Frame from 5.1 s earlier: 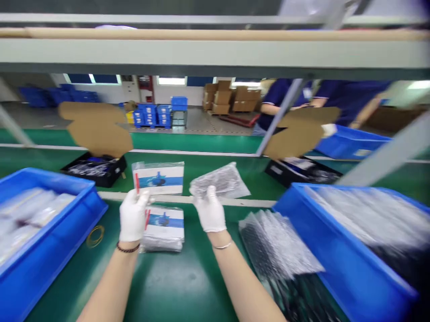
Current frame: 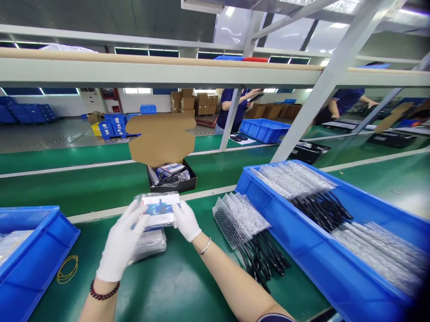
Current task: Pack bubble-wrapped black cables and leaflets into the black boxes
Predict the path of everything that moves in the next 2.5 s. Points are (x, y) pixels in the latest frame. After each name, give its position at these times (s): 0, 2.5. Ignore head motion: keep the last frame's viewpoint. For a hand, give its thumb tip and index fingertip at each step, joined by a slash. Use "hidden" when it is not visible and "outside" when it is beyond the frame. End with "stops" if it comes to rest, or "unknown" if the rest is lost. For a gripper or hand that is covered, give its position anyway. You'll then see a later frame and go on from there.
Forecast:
bagged blue and white leaflet: (160, 209) (147, 226)
left hand: (147, 214)/(148, 205) (159, 208)/(163, 206)

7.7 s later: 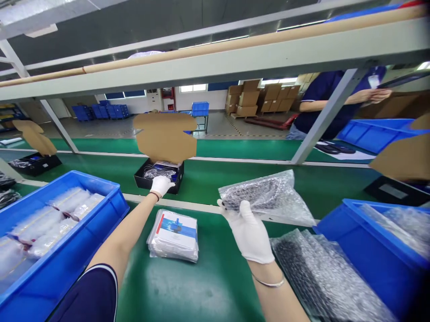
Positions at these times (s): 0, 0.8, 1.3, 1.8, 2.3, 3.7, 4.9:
bubble-wrapped black cable: (265, 199) (246, 194) (173, 165) hidden hidden hidden hidden
bagged blue and white leaflet: (176, 231) (176, 231) (176, 231) (176, 231) (176, 231) (179, 230) (179, 206)
left hand: (177, 185)/(171, 188) (174, 176)/(166, 177) (180, 190)/(177, 184) unknown
right hand: (244, 199)/(233, 195) (233, 200)/(224, 201) (172, 163)/(173, 164) unknown

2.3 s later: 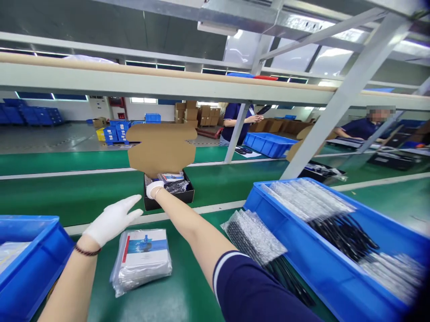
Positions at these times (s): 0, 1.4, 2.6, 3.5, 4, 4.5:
bagged blue and white leaflet: (144, 248) (149, 246) (148, 220) (156, 239) (161, 251) (158, 251)
bubble-wrapped black cable: hidden hidden (250, 241) (162, 221) stops
left hand: (140, 210)/(140, 197) (134, 229)/(132, 213) (137, 223)/(138, 215) unknown
right hand: (146, 194)/(148, 191) (164, 249)/(167, 239) (248, 243)/(254, 246) (174, 235)/(166, 222) (167, 217)/(178, 220) (167, 215)/(180, 220)

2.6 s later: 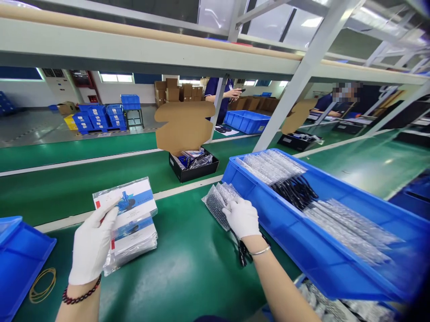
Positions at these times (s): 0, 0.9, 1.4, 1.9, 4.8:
bagged blue and white leaflet: (125, 204) (133, 219) (139, 229) (136, 229) (110, 194)
bubble-wrapped black cable: (225, 207) (138, 203) (141, 201) (141, 202) (193, 163)
right hand: (224, 209)/(229, 211) (150, 214)/(143, 203) (146, 199)/(158, 200) (146, 197)/(160, 200) (173, 179)/(168, 172)

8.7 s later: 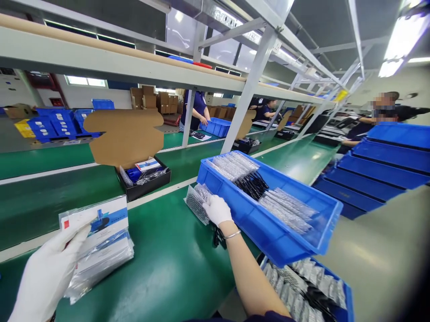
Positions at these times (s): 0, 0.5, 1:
bubble-wrapped black cable: (202, 204) (123, 209) (118, 203)
right hand: (204, 204)/(207, 205) (139, 199)/(144, 198) (123, 212)/(130, 211)

